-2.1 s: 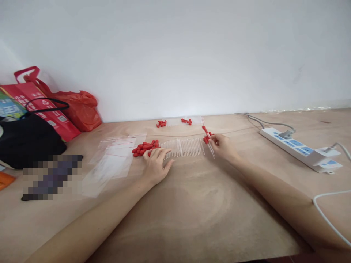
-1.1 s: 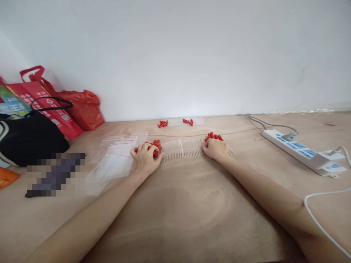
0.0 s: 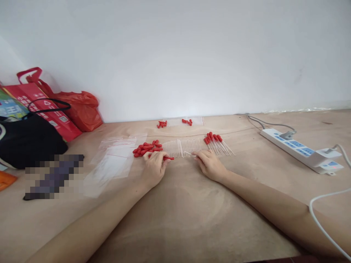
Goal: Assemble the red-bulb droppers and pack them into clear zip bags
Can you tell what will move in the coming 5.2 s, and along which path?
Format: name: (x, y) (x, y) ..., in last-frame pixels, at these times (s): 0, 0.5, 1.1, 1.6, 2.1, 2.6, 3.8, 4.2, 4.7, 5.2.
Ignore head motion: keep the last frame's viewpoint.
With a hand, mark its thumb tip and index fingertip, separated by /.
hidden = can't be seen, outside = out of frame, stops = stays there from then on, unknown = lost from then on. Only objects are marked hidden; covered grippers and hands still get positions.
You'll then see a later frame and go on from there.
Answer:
red rubber bulb: (169, 158) (175, 159) (178, 166) (178, 169) (174, 168) (178, 156) (209, 137) hidden hidden hidden
clear glass dropper tube: (190, 153) (186, 161) (185, 166) (184, 168) (184, 167) (188, 156) (213, 145) hidden hidden hidden
red rubber bulb: hidden hidden hidden hidden hidden hidden hidden (168, 154) (175, 165) (175, 162)
clear glass dropper tube: hidden hidden hidden hidden hidden hidden hidden hidden (198, 144) (188, 160)
left hand: (168, 158)/(168, 157) (174, 160)/(177, 161) (178, 166)/(179, 169) (179, 169)/(182, 171) (179, 168)/(180, 168) (175, 164)/(176, 154) (157, 149)/(156, 149) (166, 155)/(166, 156) (176, 166)/(177, 165) (174, 163)/(177, 163)
right hand: (197, 159)/(193, 157) (193, 163)/(186, 161) (194, 166)/(186, 166) (190, 168)/(187, 171) (189, 167)/(187, 167) (195, 158)/(194, 158) (213, 143)/(212, 143) (201, 144)/(204, 147) (200, 142)/(203, 146) (196, 163)/(189, 160)

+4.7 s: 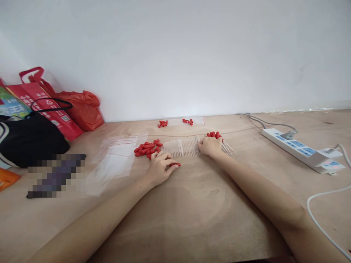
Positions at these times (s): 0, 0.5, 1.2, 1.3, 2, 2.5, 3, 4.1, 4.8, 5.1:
red rubber bulb: (176, 164) (176, 161) (177, 165) (177, 166) (177, 170) (175, 164) (222, 133) (218, 136) hidden hidden
clear glass dropper tube: (199, 144) (189, 159) (184, 165) (184, 166) (185, 168) (184, 164) (227, 142) (223, 144) hidden hidden
left hand: (177, 165)/(178, 165) (175, 162)/(178, 162) (177, 164)/(178, 167) (178, 166)/(179, 169) (180, 170)/(180, 172) (177, 164)/(178, 161) (172, 161)/(174, 156) (170, 159)/(170, 155) (159, 152)/(155, 152) (158, 150)/(156, 151)
right hand: (201, 142)/(204, 145) (197, 163)/(190, 160) (193, 166)/(186, 165) (193, 167)/(187, 166) (190, 169)/(187, 171) (189, 165)/(188, 166) (226, 141)/(224, 139) (220, 142)/(220, 142) (204, 147)/(206, 149) (199, 145)/(202, 148)

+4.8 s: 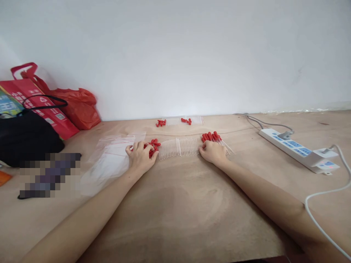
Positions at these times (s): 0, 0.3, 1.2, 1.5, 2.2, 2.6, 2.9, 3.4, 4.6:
red rubber bulb: hidden (151, 150) (174, 161) (175, 162) (176, 168) (173, 170) (175, 172) (189, 138) hidden
clear glass dropper tube: hidden (197, 145) (188, 160) (184, 163) (184, 167) (183, 168) (183, 170) (199, 144) hidden
left hand: (157, 152)/(152, 152) (156, 149)/(154, 151) (174, 163)/(175, 164) (175, 163)/(176, 165) (178, 168)/(178, 171) (178, 170)/(178, 172) (178, 172)/(179, 173) (167, 156)/(164, 149) (174, 165)/(176, 162)
right hand: (202, 147)/(204, 149) (197, 144)/(200, 148) (196, 164)/(189, 161) (193, 166)/(187, 166) (195, 167)/(189, 168) (190, 168)/(187, 171) (186, 170)/(186, 174) (202, 149)/(199, 149) (198, 143)/(201, 145)

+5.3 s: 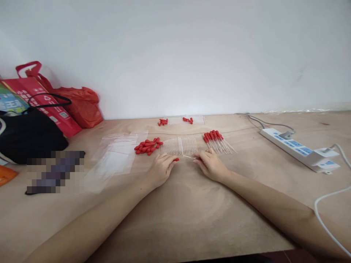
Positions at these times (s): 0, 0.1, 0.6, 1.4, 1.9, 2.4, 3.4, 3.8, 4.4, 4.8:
red rubber bulb: (176, 159) (177, 160) (179, 165) (181, 168) (179, 156) (202, 136) stops
clear glass dropper tube: (189, 157) (188, 158) (185, 165) (186, 168) (189, 161) (206, 145) hidden hidden hidden (207, 146)
red rubber bulb: hidden hidden hidden hidden hidden hidden hidden (162, 140) (177, 160) (176, 164)
clear glass dropper tube: hidden hidden hidden hidden hidden hidden hidden (196, 145) (199, 144) (190, 157)
left hand: (176, 162)/(179, 160) (176, 162)/(180, 161) (180, 165)/(180, 167) (183, 170)/(181, 173) (178, 162)/(179, 156) (173, 159)/(169, 160) (160, 141)/(162, 141) (161, 143)/(163, 145) (176, 162)/(178, 159) (177, 165)/(178, 162)
right hand: (195, 160)/(194, 159) (194, 162)/(192, 160) (192, 165)/(189, 166) (188, 168)/(188, 172) (193, 162)/(190, 161) (205, 143)/(205, 142) (198, 140)/(202, 144) (199, 143)/(201, 144) (199, 143)/(201, 143) (195, 161)/(192, 160)

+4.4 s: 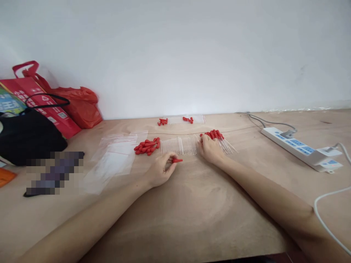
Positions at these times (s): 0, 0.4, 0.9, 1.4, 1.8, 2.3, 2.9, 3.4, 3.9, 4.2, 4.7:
red rubber bulb: (177, 160) (177, 164) (179, 161) (178, 166) (178, 169) (178, 169) (201, 132) (203, 134) hidden hidden hidden
clear glass dropper tube: (199, 144) (190, 157) (188, 161) (186, 165) (186, 168) (185, 168) (207, 141) (206, 142) hidden hidden hidden
left hand: (176, 162)/(178, 159) (177, 166)/(178, 162) (178, 163)/(181, 166) (180, 166)/(181, 170) (181, 169)/(181, 173) (182, 170)/(182, 173) (172, 160)/(171, 157) (173, 162)/(171, 164) (159, 149)/(157, 151) (150, 144)/(150, 142) (150, 146)/(150, 145)
right hand: (200, 143)/(201, 143) (196, 161)/(193, 160) (193, 163)/(190, 163) (192, 166)/(189, 167) (190, 167)/(191, 170) (186, 168)/(188, 172) (205, 142)/(204, 141) (205, 140)/(208, 141) (192, 143)/(196, 145) stops

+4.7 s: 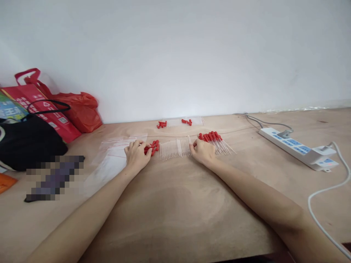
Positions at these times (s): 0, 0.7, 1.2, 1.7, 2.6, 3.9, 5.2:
red rubber bulb: (147, 149) (147, 148) (176, 160) (176, 163) (175, 170) (197, 137) (197, 138)
clear glass dropper tube: (190, 142) (198, 152) (188, 159) (183, 163) (183, 169) hidden (201, 147)
red rubber bulb: hidden hidden hidden hidden hidden (152, 153) (175, 168)
left hand: (150, 148)/(150, 148) (153, 147)/(152, 148) (174, 162)/(179, 161) (176, 163)/(179, 164) (181, 171)/(180, 172) (156, 154)/(153, 152) (177, 169)/(175, 167)
right hand: (192, 144)/(195, 147) (199, 153)/(199, 155) (193, 161)/(187, 161) (192, 164)/(187, 166) (189, 169)/(186, 172) (199, 142)/(201, 141) (199, 156)/(196, 154)

